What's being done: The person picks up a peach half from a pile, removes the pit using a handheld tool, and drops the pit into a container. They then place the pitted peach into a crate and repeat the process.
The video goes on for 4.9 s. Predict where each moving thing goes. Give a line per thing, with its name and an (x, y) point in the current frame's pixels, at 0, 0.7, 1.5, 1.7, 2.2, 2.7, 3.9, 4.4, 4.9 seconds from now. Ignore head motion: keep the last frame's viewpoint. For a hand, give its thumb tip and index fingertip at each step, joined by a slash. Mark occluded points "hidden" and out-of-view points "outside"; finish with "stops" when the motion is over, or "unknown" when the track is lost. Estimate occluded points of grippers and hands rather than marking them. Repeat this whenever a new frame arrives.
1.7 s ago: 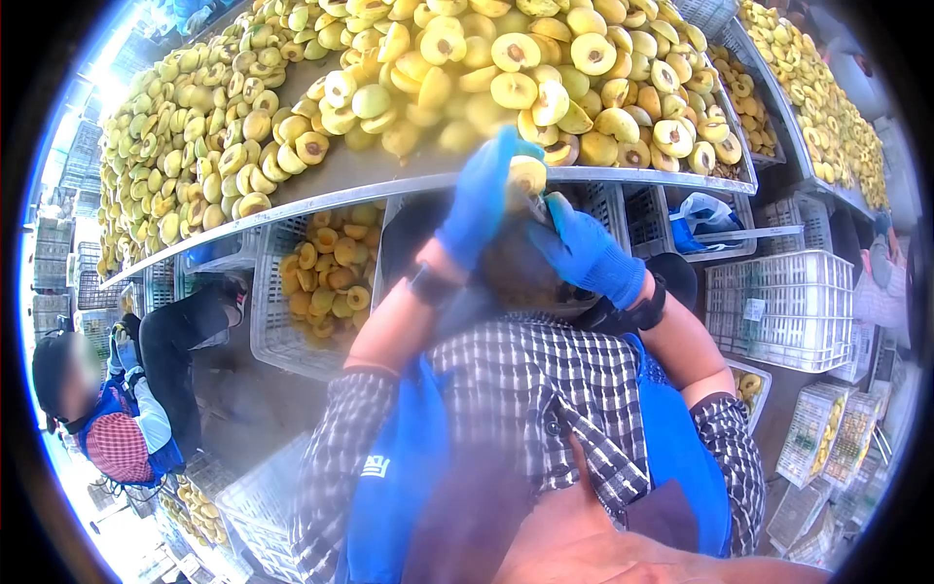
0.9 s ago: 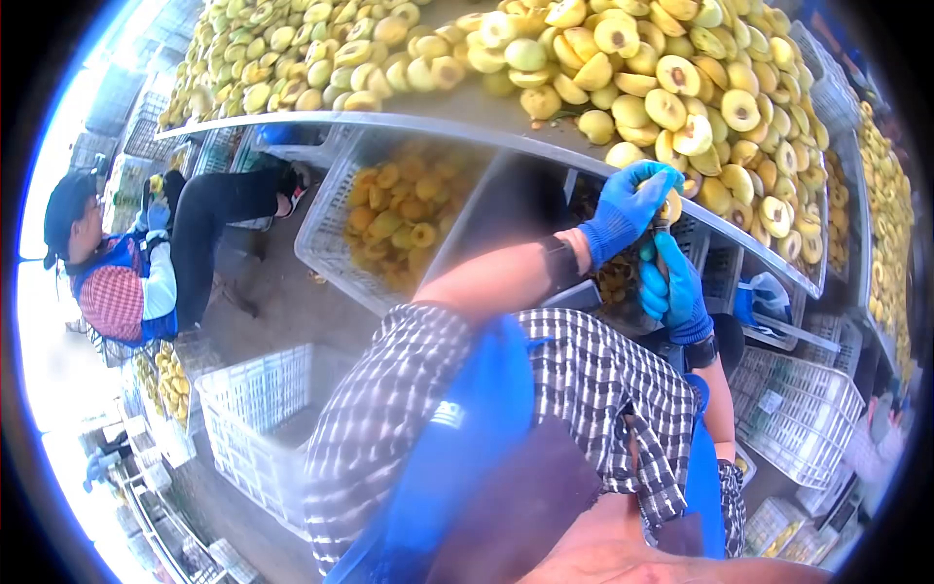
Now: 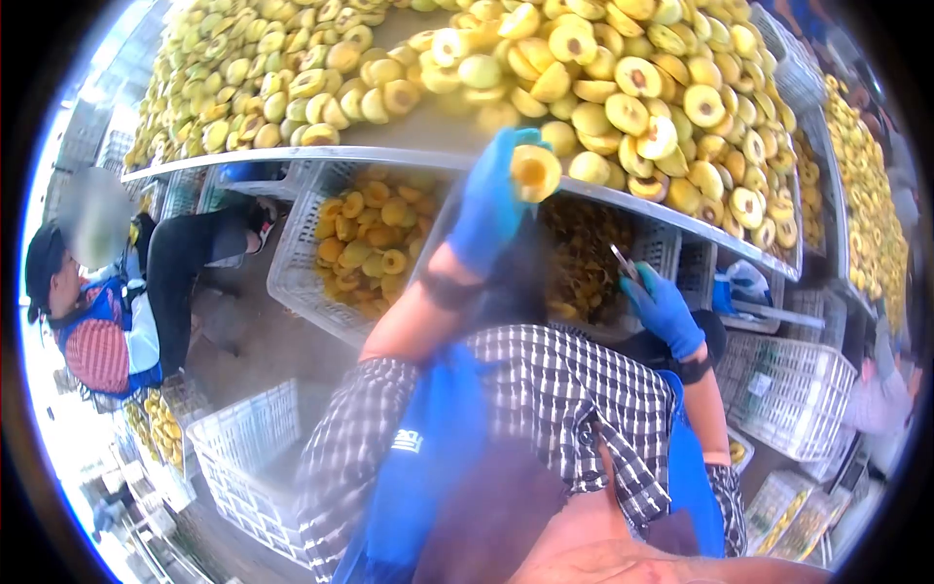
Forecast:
metal pitting tool: (625, 264) (611, 274) (655, 206) (644, 224) (643, 230) (654, 243) (635, 279) (641, 223) (654, 219)
yellow peach half: hidden hidden (649, 177) (639, 196) (651, 195) (662, 211) hidden hidden hidden
yellow peach half: hidden hidden hidden hidden hidden hidden hidden (569, 130) (643, 190)
left hand: (541, 168)/(538, 142) (405, 83)/(403, 73) (663, 165)/(671, 156) (648, 156)/(665, 180) (658, 163)/(666, 178) (679, 193)/(684, 196) (403, 106)/(381, 84) (552, 114)/(570, 99) (645, 180)/(653, 148)
right hand: (629, 279)/(630, 271) (612, 294)/(621, 287) (641, 230)/(660, 208) (641, 250)/(643, 231) (637, 255)/(640, 220) (646, 262)/(634, 257) (634, 300)/(645, 296) (633, 254)/(643, 233) (647, 233)/(664, 219)

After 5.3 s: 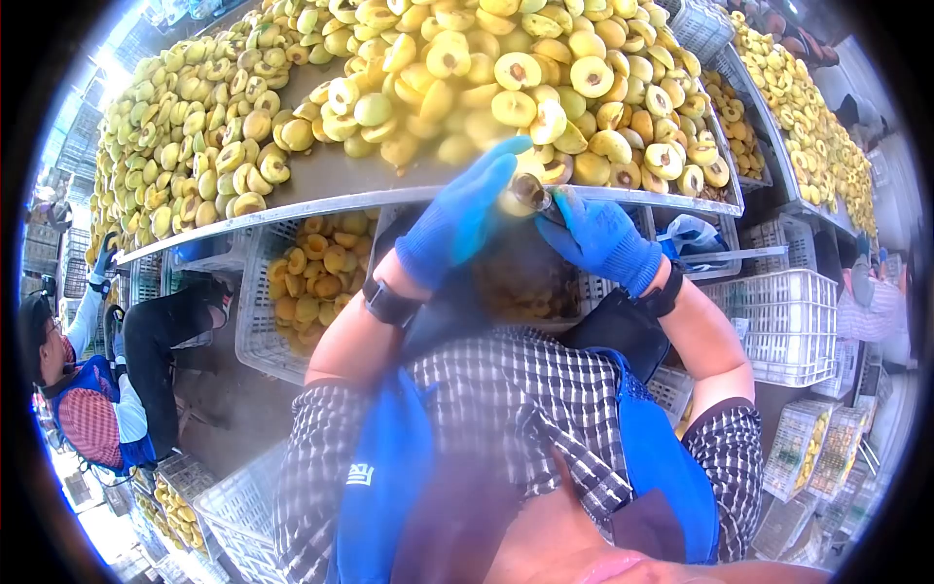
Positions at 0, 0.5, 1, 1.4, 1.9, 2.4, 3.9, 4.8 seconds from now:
metal pitting tool: (544, 204) (537, 207) (541, 203) (533, 208) (538, 214) (533, 219) (534, 265) (534, 188)
left hand: (501, 178)/(518, 150) (484, 147)/(531, 163) (508, 159)/(518, 146) (516, 177)/(515, 151) (520, 175)/(527, 163) (534, 166)/(543, 182) (315, 161)/(308, 150) (524, 169)/(501, 122)
right hand: (549, 226)/(553, 202) (541, 226)/(547, 211) (539, 225)/(536, 203) (524, 228)/(516, 206) (534, 232)/(533, 213) (535, 232)/(526, 251) (540, 284)/(544, 265) (529, 217)/(540, 183)

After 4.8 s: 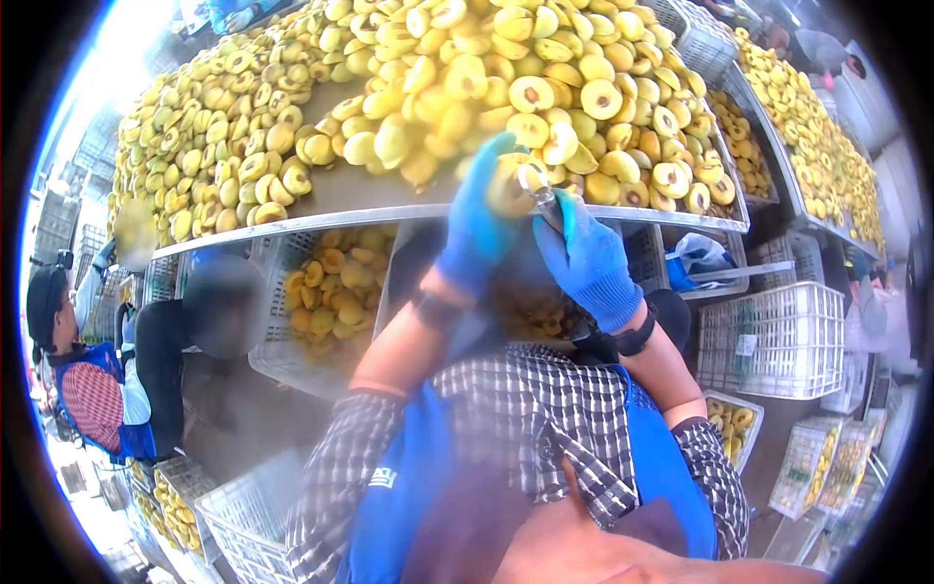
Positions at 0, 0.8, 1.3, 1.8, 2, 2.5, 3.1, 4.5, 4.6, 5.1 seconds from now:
metal pitting tool: (546, 203) (555, 204) (555, 228) (565, 213) (552, 229) (556, 221) (545, 222) (559, 271) (555, 271) (537, 207)
yellow peach half: (514, 185) (542, 177) (551, 189) (549, 193) (549, 194) (543, 193) (545, 202) hidden hidden hidden
left hand: (536, 184)/(515, 140) (541, 183)/(546, 168) (561, 202)/(557, 164) (561, 193)/(553, 162) (546, 189)/(544, 163) (550, 179)/(551, 169) (539, 173)/(550, 184) (387, 143)/(356, 123) (403, 142)/(388, 123) (514, 182)/(491, 135)
right hand: (541, 230)/(552, 198) (543, 214)/(551, 185) (554, 241)/(564, 225) (558, 240)/(568, 217) (543, 253)/(553, 231) (556, 242)/(557, 225) (565, 244)/(547, 252) (569, 289)/(565, 259) (566, 291)/(565, 260) (542, 237)/(549, 202)

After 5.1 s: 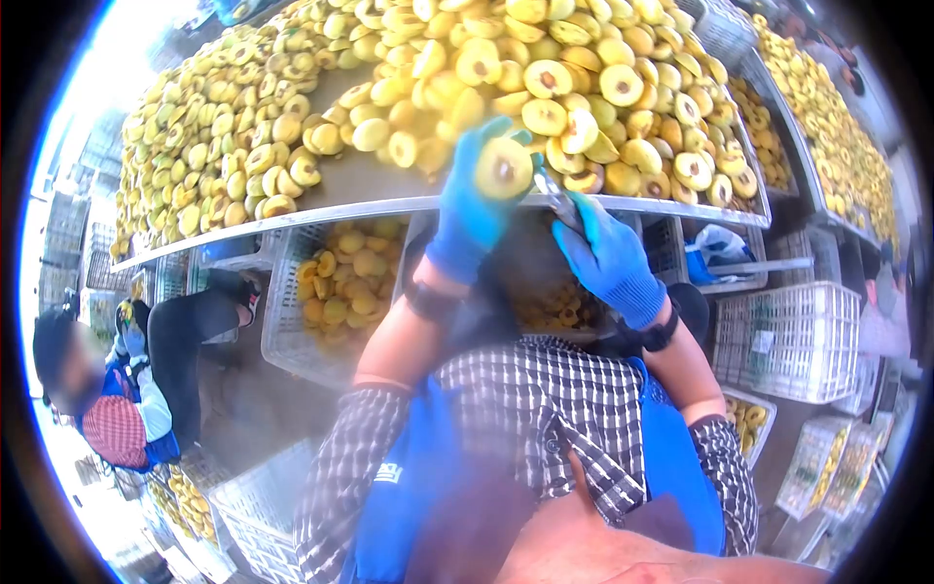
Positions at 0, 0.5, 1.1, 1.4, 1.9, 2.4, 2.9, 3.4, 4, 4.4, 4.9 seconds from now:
metal pitting tool: (558, 201) (572, 198) (582, 201) (569, 215) (574, 235) (608, 283) (586, 276) (562, 208) (570, 233) (584, 263) (586, 278)
yellow peach half: (504, 168) (556, 175) (556, 183) (556, 192) (570, 206) hidden hidden hidden hidden hidden hidden
yellow peach half: hidden (395, 180) (395, 180) (395, 180) (395, 180) (395, 180) (454, 181) (538, 188) (563, 205) (545, 196) hidden
left hand: (532, 175)/(508, 125) (537, 150)/(559, 134) (573, 182)/(570, 148) (572, 190)/(572, 160) (583, 204)/(594, 189) (410, 210)/(395, 191) (415, 163)/(391, 146) (526, 161)/(547, 155) (555, 168)/(578, 182) (544, 166)/(552, 177) (402, 133)/(367, 102)
right hand: (563, 233)/(569, 197) (569, 225)/(578, 193) (576, 235)/(590, 202) (569, 241)/(583, 202) (571, 249)/(555, 255) (613, 301)/(618, 286) (592, 294)/(597, 279) (560, 239)/(570, 210) (566, 248)/(550, 243) (591, 286)/(596, 267) (595, 301)/(595, 287)

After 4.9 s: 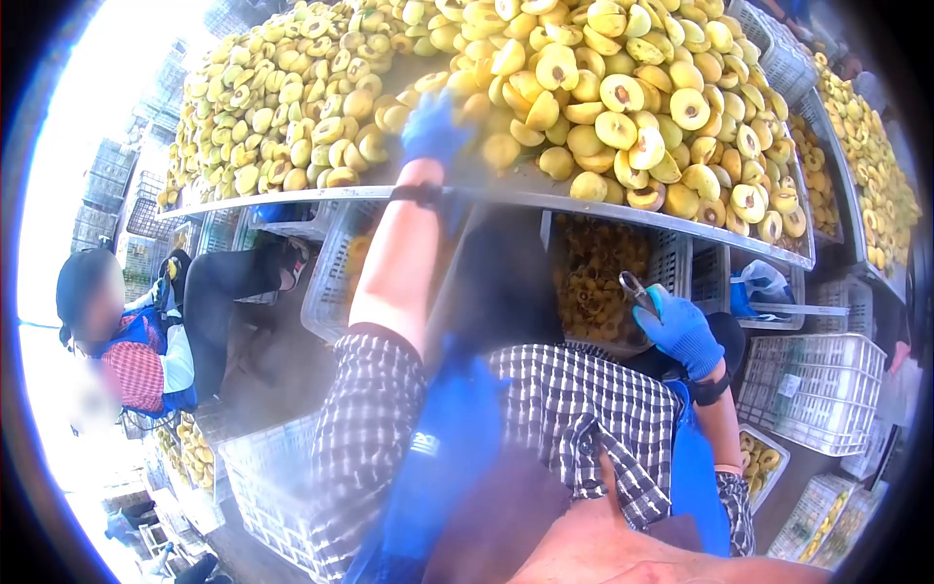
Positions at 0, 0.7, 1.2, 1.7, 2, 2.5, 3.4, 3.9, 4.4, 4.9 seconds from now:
metal pitting tool: (638, 292) (636, 232) (637, 262) (653, 244) (640, 250) (635, 244) (629, 244) (627, 244) (628, 233) (635, 239)
yellow peach half: hidden (612, 209) (624, 228) (628, 204) (632, 222) (635, 217) (627, 220) (626, 213) (624, 201) (637, 209)
left hand: (477, 125)/(445, 90) (614, 192)/(627, 186) (634, 226)/(634, 201) (641, 228)/(629, 180) (626, 199)/(633, 185) (647, 217)/(642, 187) (628, 217)/(633, 189) (620, 215)/(629, 179) (621, 199)/(630, 164) (638, 212)/(644, 176)
right hand: (642, 316)/(645, 302) (631, 260)/(644, 238) (627, 282)/(642, 250) (645, 264)/(659, 250) (630, 267)/(648, 253) (624, 266)/(640, 246) (624, 268)/(626, 244) (616, 263)/(624, 224) (611, 255)/(623, 223) (621, 265)/(629, 238)

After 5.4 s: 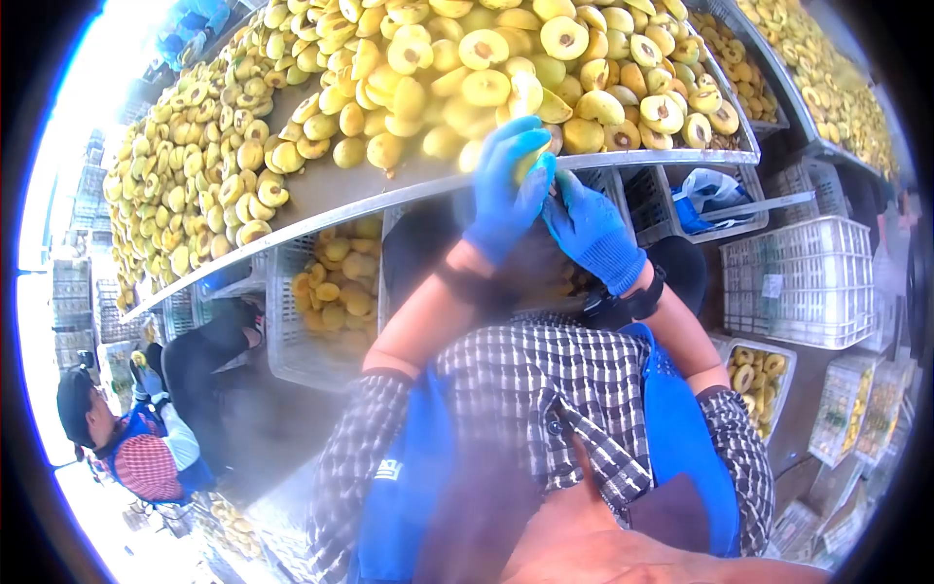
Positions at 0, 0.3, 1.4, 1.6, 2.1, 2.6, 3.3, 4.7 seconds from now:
metal pitting tool: (535, 203) (539, 207) (572, 241) (564, 235) (576, 191) (528, 148) (528, 184) (584, 236)
yellow peach half: (528, 165) (535, 187) hidden hidden hidden hidden hidden hidden
yellow peach half: (385, 150) (385, 150) (385, 150) (385, 149) (383, 144) (496, 168) (504, 165) hidden
left hand: (543, 161)/(540, 136) (534, 147)/(550, 171) (334, 190)/(312, 173) (397, 144)/(376, 130) (348, 139)/(368, 116) (510, 152)/(506, 122) (517, 155)/(510, 131) (350, 207)/(330, 197)
right hand: (543, 203)/(541, 182) (538, 225)/(534, 230) (588, 259)/(579, 234) (581, 250)/(565, 224) (586, 219)/(583, 185) (524, 178)/(533, 139) (531, 214)/(537, 173) (585, 256)/(596, 251)

